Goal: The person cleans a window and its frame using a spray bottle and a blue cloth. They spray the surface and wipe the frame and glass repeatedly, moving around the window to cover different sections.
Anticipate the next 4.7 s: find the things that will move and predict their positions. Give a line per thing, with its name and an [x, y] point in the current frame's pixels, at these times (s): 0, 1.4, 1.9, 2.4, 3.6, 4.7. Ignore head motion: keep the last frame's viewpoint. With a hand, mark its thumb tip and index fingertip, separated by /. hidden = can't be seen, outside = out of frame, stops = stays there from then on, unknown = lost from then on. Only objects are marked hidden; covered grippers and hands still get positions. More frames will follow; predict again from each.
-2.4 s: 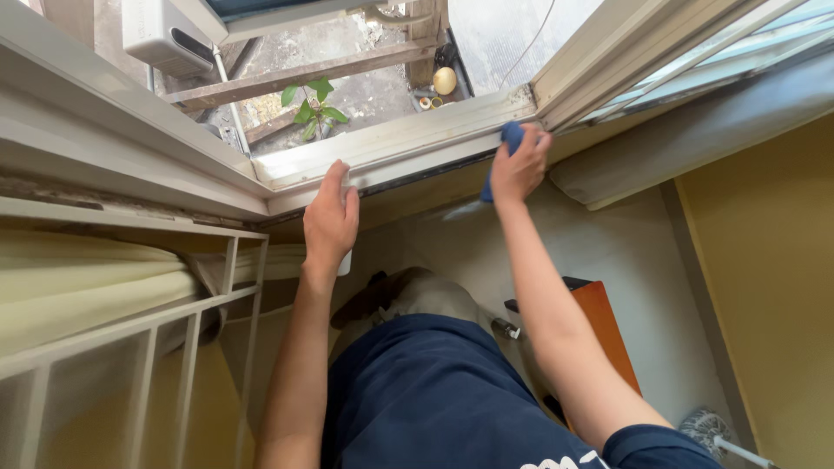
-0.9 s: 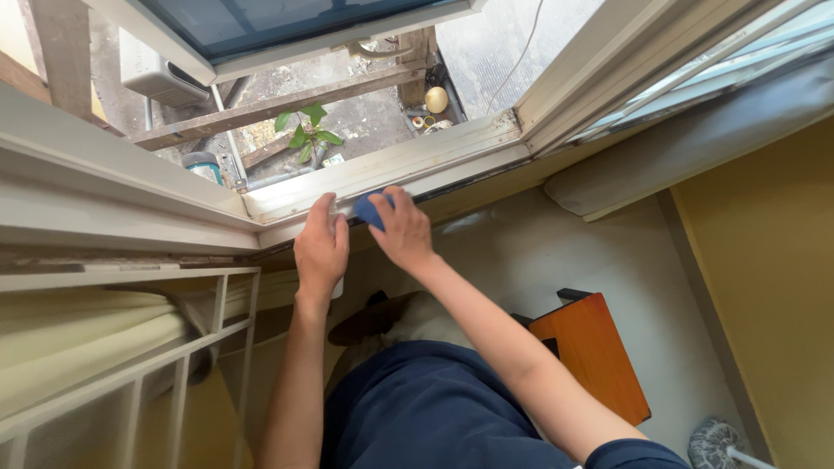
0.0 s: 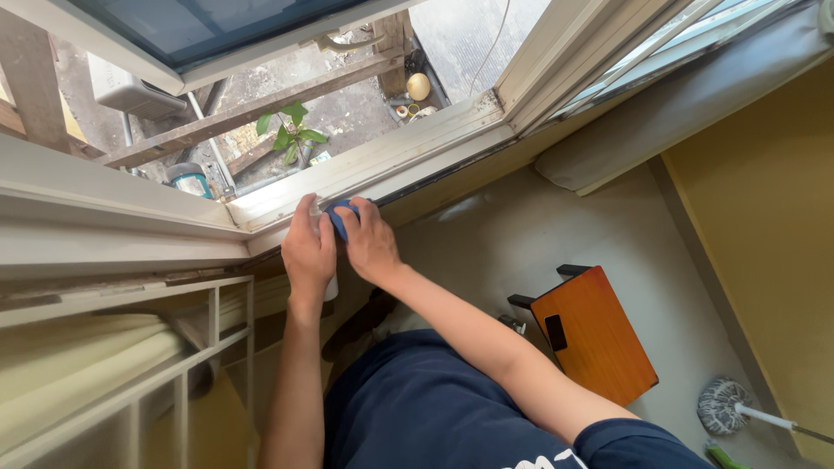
blue cloth: [341, 215] [492, 157] [343, 217] [456, 172] [472, 165] [475, 161]
small white spray bottle: [326, 261] [326, 267] [324, 261] [321, 270] [304, 303] [310, 304]
left hand: [324, 216]/[312, 195] [325, 218]/[313, 197] [326, 217]/[311, 195] [324, 229]/[312, 208] [306, 277]/[290, 259] [310, 279]/[295, 260]
right hand: [342, 237]/[338, 211] [493, 152]/[502, 133] [346, 233]/[340, 206] [454, 168]/[462, 147] [475, 159]/[487, 143] [477, 156]/[485, 138]

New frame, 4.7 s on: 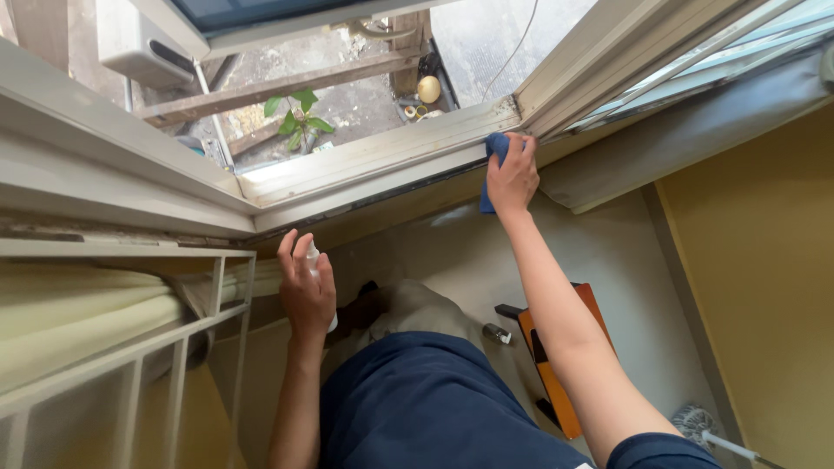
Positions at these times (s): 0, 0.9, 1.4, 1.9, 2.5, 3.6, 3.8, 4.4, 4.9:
blue cloth: [494, 159] hidden hidden hidden [812, 33] [785, 28] [781, 27] [725, 71] [628, 117]
small white spray bottle: [319, 280] [550, 139] [720, 60] [742, 56] [679, 64] [605, 76] [604, 76] [600, 80] [599, 86]
left hand: [322, 256]/[310, 235] [566, 139]/[587, 97] [738, 39]/outside [750, 46]/[809, 1] [686, 66]/[736, 14] [619, 77]/[647, 37] [620, 78]/[647, 40] [617, 80]/[639, 44] [616, 88]/[641, 53]
right hand: [496, 154]/[507, 137] [477, 160]/[492, 139] [476, 174]/[494, 156] [483, 178]/[501, 157] [793, 27]/outside unknown

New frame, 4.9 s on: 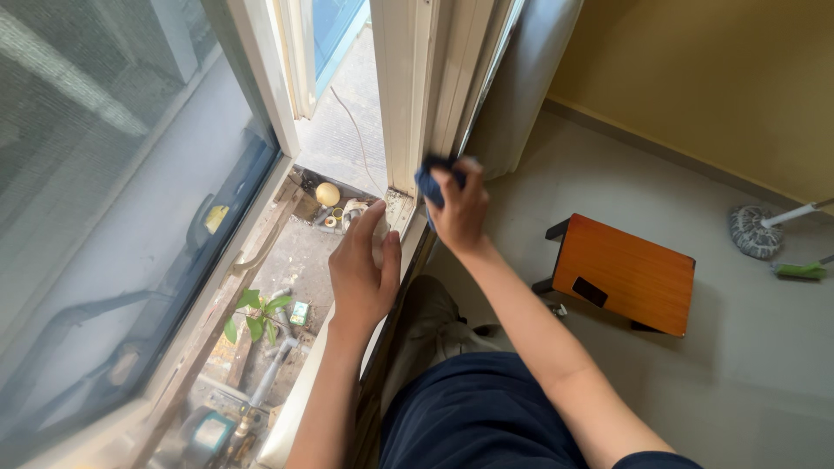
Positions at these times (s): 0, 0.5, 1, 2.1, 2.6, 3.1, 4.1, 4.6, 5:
blue cloth: [434, 182] [426, 148] outside hidden outside hidden hidden [441, 12] [441, 48]
small white spray bottle: [379, 248] [368, 236] [359, 231] [352, 214] [347, 216] [351, 212] [350, 222] [365, 238] [367, 236]
left hand: [392, 232]/[380, 202] [381, 222]/[366, 193] [372, 219]/[355, 188] [365, 199]/[345, 169] [361, 201]/[338, 168] [364, 200]/[345, 168] [364, 211]/[345, 180] [377, 223]/[360, 189] [380, 222]/[362, 191]
right hand: [423, 184]/[435, 168] [417, 148]/[435, 118] outside unknown

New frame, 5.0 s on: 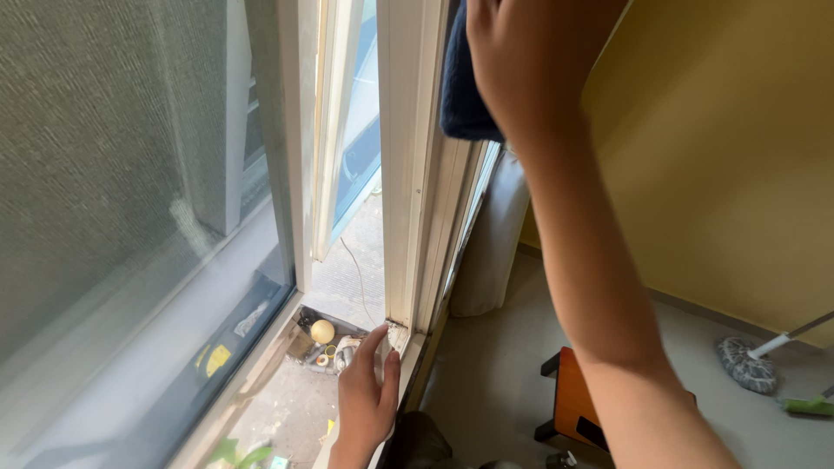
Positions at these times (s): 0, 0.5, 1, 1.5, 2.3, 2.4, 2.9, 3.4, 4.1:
blue cloth: [442, 235] [442, 255] [444, 206] [488, 207] [481, 162] [477, 189] [455, 304] [463, 253] [467, 182]
small white spray bottle: [382, 365] [388, 371] [386, 371] [400, 378] [401, 372] [402, 373] [400, 375] stops
left hand: [393, 353]/[381, 327] [399, 359]/[387, 332] [398, 359]/[388, 333] [413, 366]/[402, 340] [413, 360]/[401, 335] [413, 361]/[402, 335] [412, 360]/[401, 335] stops

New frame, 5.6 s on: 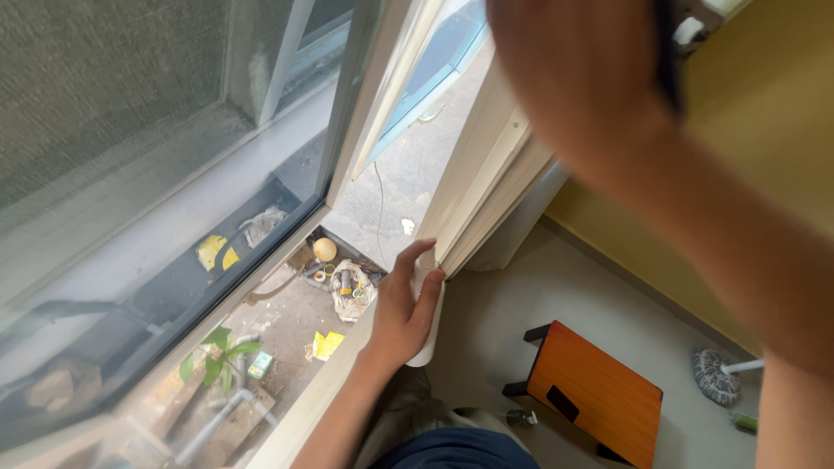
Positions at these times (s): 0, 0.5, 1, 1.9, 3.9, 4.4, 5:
blue cloth: hidden [486, 187] [478, 225] [467, 272] [687, 80] [479, 253] [301, 203]
small white spray bottle: [425, 306] [403, 304] [395, 306] [396, 298] [387, 290] [376, 293] [213, 299]
left hand: [437, 271]/[431, 240] [413, 272]/[403, 242] [404, 276]/[396, 247] [405, 276]/[396, 248] [395, 268]/[384, 239] [384, 272]/[373, 242] [221, 263]/[189, 247]

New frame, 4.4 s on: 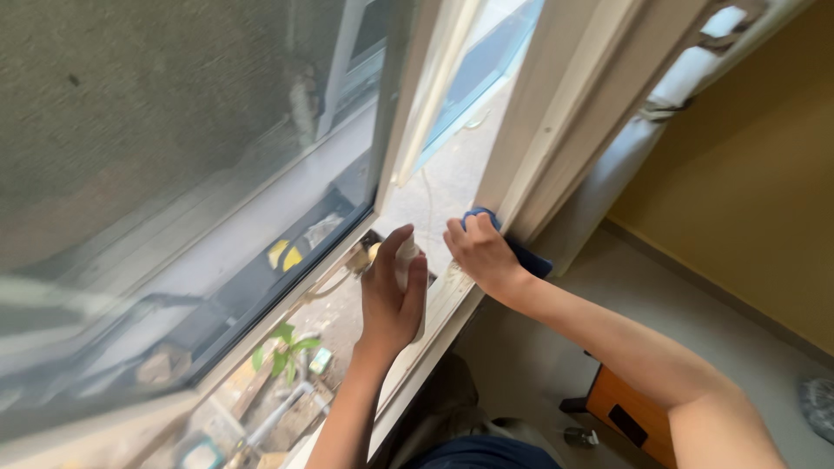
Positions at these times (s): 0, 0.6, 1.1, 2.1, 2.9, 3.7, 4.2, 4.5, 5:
blue cloth: [515, 245] [340, 191] [243, 187] [247, 227] [297, 210] [329, 198] [272, 140] [315, 207] [233, 186]
small white spray bottle: [409, 280] [259, 277] [180, 301] [127, 302] [140, 341] [193, 336] [209, 330] [204, 324] [175, 335]
left hand: [418, 259]/[407, 230] [267, 244]/[239, 227] [198, 280]/[143, 270] [152, 278]/[102, 252] [157, 311]/[91, 290] [200, 307]/[143, 283] [222, 303]/[168, 278] [220, 300]/[166, 274] [188, 309]/[126, 287]
right hand: [464, 241]/[463, 234] [367, 161]/[385, 141] [223, 212]/[263, 172] [249, 239]/[254, 212] [292, 220]/[306, 195] [324, 193]/[348, 172] [263, 161]/[296, 120] [306, 213]/[321, 183] [235, 216]/[245, 188]

